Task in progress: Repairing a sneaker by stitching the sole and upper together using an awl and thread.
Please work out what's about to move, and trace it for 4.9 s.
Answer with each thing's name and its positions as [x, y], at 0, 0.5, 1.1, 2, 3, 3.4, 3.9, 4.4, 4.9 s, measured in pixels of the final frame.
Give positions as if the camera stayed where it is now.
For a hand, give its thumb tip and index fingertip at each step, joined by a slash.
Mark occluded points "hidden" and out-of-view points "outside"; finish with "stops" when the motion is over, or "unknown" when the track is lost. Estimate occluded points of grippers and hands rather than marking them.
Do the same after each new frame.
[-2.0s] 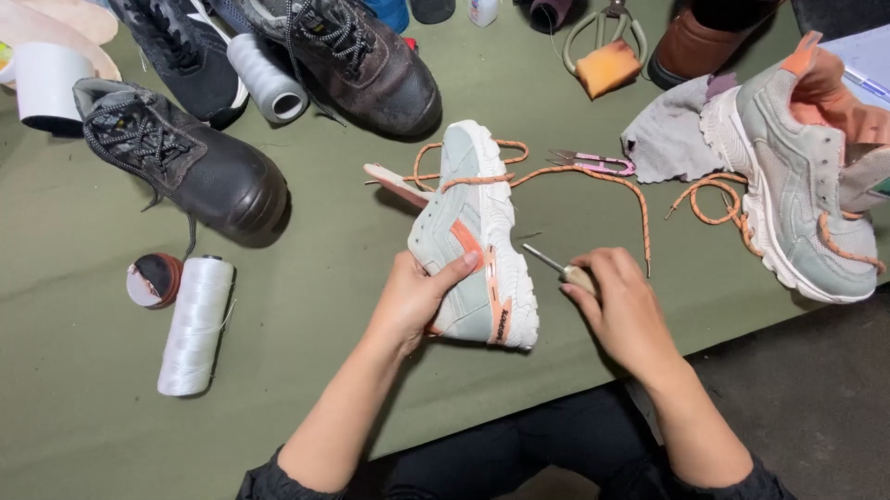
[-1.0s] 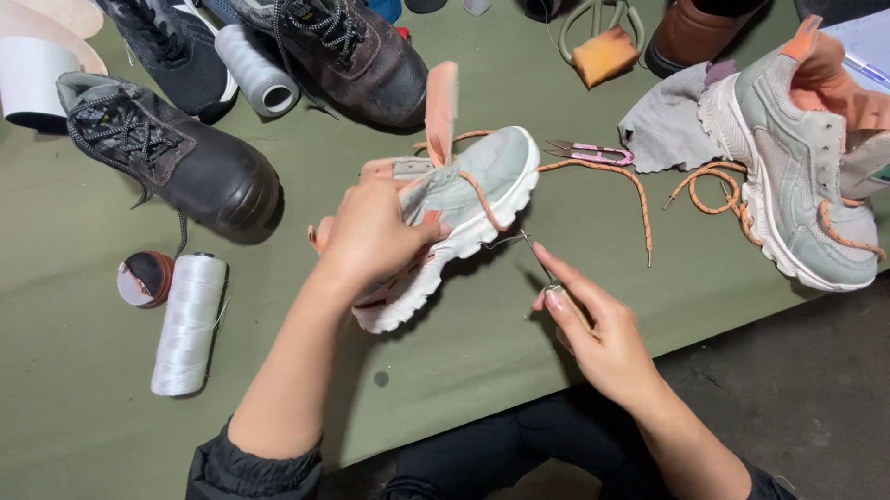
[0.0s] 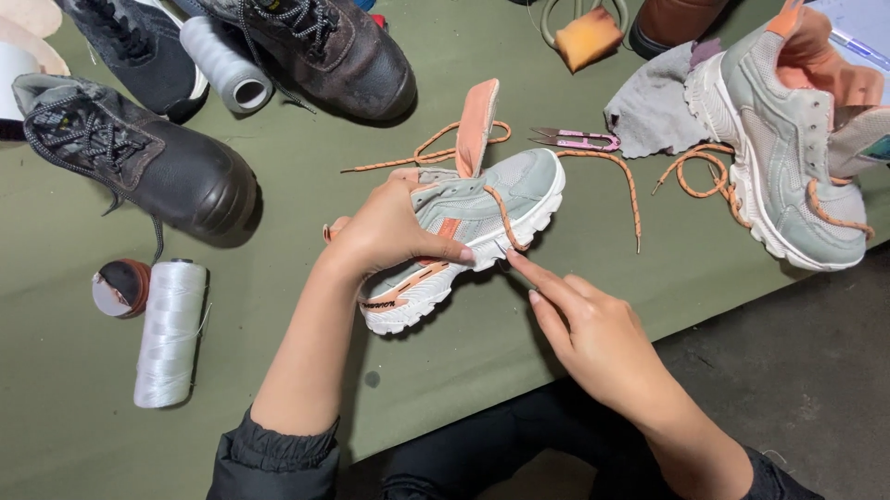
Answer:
grey and orange sneaker: [459, 229] [461, 230] [458, 229] [457, 229] [457, 229] [457, 228] [458, 229] [455, 231] [440, 226]
wooden-handled awl: [517, 267] [505, 266] [502, 257] [501, 256] [502, 256] [502, 253] [501, 254] [499, 252] [518, 267]
left hand: [480, 262]/[429, 189] [476, 250]/[437, 206] [474, 247]/[439, 197] [474, 246]/[438, 208] [472, 244]/[443, 212] [470, 244]/[449, 209] [473, 246]/[442, 225] [470, 247]/[430, 238] [459, 231]/[435, 237]
right hand: [539, 300]/[513, 257] [535, 311]/[507, 266] [533, 302]/[504, 256] [534, 302]/[505, 255] [537, 302]/[508, 255] [535, 300]/[508, 254] [537, 300]/[510, 256] [543, 299]/[508, 251] [528, 273]/[489, 244]

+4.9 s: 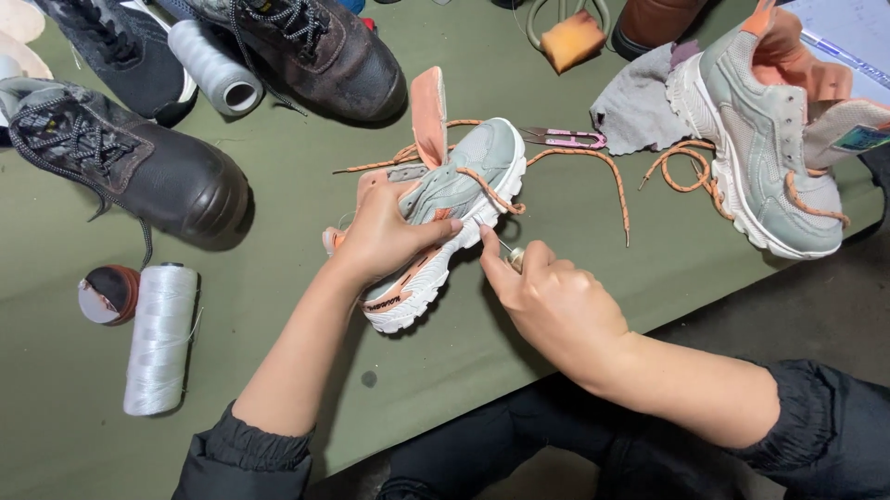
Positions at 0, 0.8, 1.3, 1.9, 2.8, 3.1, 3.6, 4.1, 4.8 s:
wooden-handled awl: [516, 258] [518, 251] [516, 234] [487, 220] [505, 237] [513, 226] [487, 226] [511, 246] [528, 251]
right hand: [526, 264]/[487, 236] [538, 258]/[504, 242] [511, 247]/[498, 237] [515, 239]/[493, 228] [531, 248]/[486, 225] [499, 229]/[486, 228] [515, 250]/[498, 241] [528, 252]/[487, 232] [531, 255]/[491, 235]

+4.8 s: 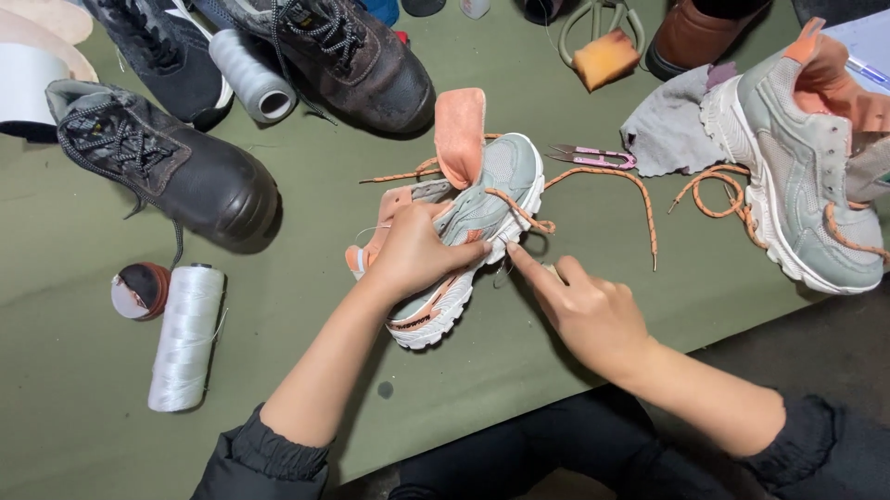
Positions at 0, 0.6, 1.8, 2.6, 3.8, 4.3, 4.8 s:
grey and orange sneaker: [456, 233] [462, 230] [452, 271] [453, 280] [452, 262] [462, 267] [462, 275]
wooden-handled awl: [551, 272] [536, 285] [541, 339] hidden [537, 312] [541, 319] [545, 326]
white stitching thread: hidden [509, 288] [326, 346] hidden [452, 279] [461, 295] [450, 302]
left hand: [488, 249]/[454, 246] [500, 272]/[487, 268] [480, 346]/[487, 329] [498, 349]/[482, 360] [476, 303]/[475, 304] [467, 308]/[477, 333] [460, 316]/[476, 345]
right hand: [553, 276]/[514, 254] [532, 299]/[521, 269] [540, 338]/[550, 368] [560, 337]/[569, 354] [522, 321]/[525, 303] [531, 320]/[536, 308] [541, 321]/[543, 311]

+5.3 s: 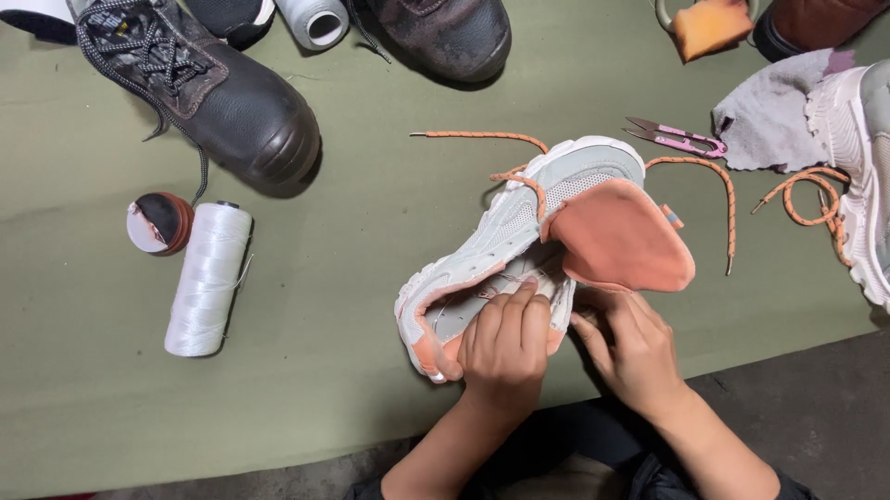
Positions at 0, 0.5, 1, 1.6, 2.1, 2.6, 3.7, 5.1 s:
grey and orange sneaker: [517, 253] [506, 256] [505, 253] [515, 263] [507, 173] [499, 170] [505, 163] [500, 149]
wooden-handled awl: [587, 314] hidden hidden [589, 340] [568, 300] [553, 272] hidden [543, 220]
white stitching thread: [503, 283] hidden hidden [557, 367] [571, 240] [527, 239] [516, 238] [508, 168]
left hand: [528, 294]/[538, 311] [536, 308]/[531, 322] [535, 312]/[530, 317] [539, 297]/[540, 302] [523, 214]/[519, 217] [519, 198]/[519, 206] [512, 192]/[513, 213] [497, 180]/[499, 194]
right hand: [578, 314]/[586, 293] [535, 303]/[519, 292] [509, 267]/[517, 278] [572, 381]/[575, 375] [550, 245]/[571, 233] [557, 250]/[564, 266] [559, 264]/[560, 272] [542, 234]/[554, 249]

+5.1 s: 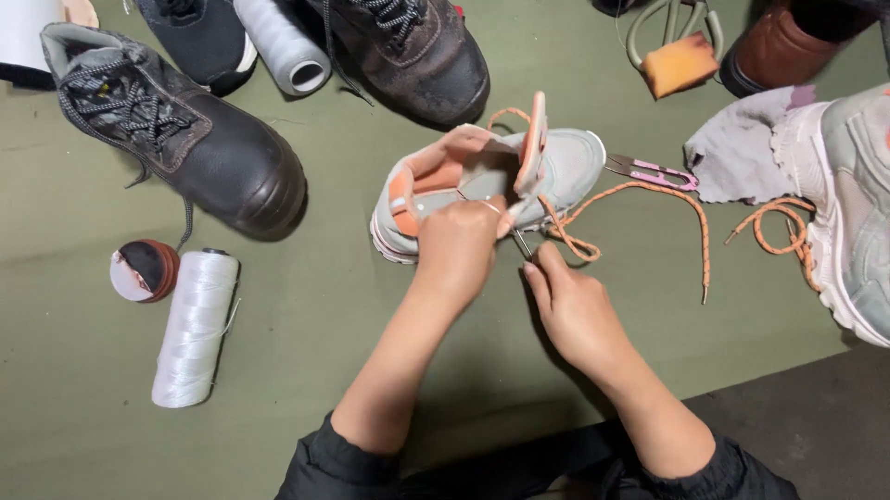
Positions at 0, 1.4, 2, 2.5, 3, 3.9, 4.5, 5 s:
grey and orange sneaker: [484, 189] [486, 176] [488, 177] [470, 161] [477, 163] [468, 213] stops
wooden-handled awl: [528, 254] [527, 239] [533, 256] [578, 283] [574, 268] [525, 234] [511, 225] [507, 223]
white stitching thread: [492, 207] [520, 220] [524, 229] [548, 234] [546, 219] [507, 213] [498, 208] [497, 207]
left hand: [483, 219]/[485, 233] [495, 212]/[486, 188] [499, 213]/[493, 185] [496, 185]/[478, 169] [500, 200]/[478, 188] [478, 219]/[437, 209] [477, 216]/[457, 200] [478, 217]/[454, 203]
right hand: [528, 269]/[541, 282] [527, 265]/[536, 264] [539, 255]/[531, 256] [564, 290]/[568, 277] [567, 268]/[555, 237] [553, 273]/[527, 237] [538, 266]/[514, 228] [533, 266]/[513, 227]

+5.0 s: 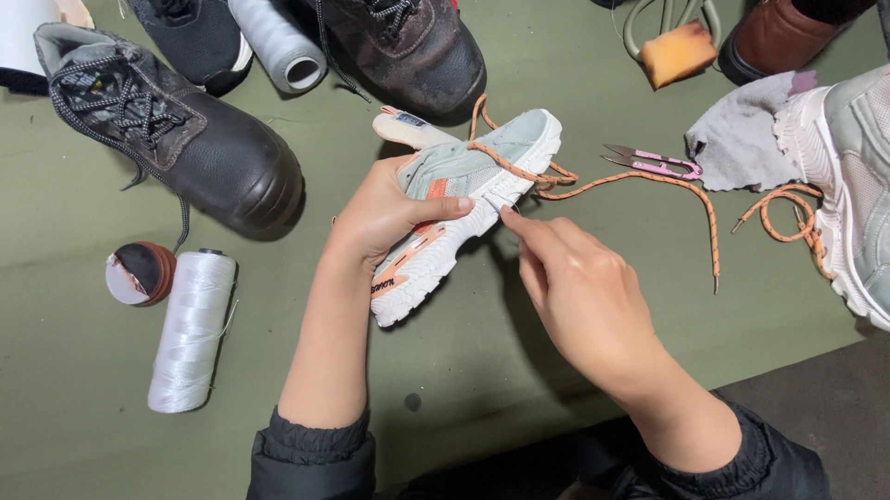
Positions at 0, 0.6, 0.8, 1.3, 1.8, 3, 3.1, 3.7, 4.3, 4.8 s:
grey and orange sneaker: [462, 208] [460, 209] [460, 210] [463, 214] [476, 221] [482, 229] [482, 229] [481, 226] [472, 221] [470, 206]
wooden-handled awl: [503, 214] [517, 231] [521, 235] [529, 226] [569, 251] [566, 252] [562, 253] [567, 249] [597, 251] [649, 255]
white stitching thread: [492, 197] [489, 201] [490, 201] [506, 206] [528, 222] [537, 240] [534, 241] [536, 239] [516, 225] hidden
left hand: [473, 208]/[449, 195] [471, 213]/[454, 187] [472, 213]/[455, 187] [481, 217]/[463, 191] [502, 231]/[478, 196] [508, 245]/[490, 230] [508, 243]/[493, 223] [506, 241]/[496, 214] [492, 227]/[483, 191] [481, 193]/[461, 177]
right hand: [530, 257]/[509, 217] [513, 236]/[504, 210] [508, 231]/[507, 208] [528, 229]/[506, 195] [561, 253]/[548, 233] [577, 260]/[584, 265] [574, 265]/[569, 259] [572, 259]/[560, 251] [603, 253]/[593, 250] [531, 249]/[537, 210]

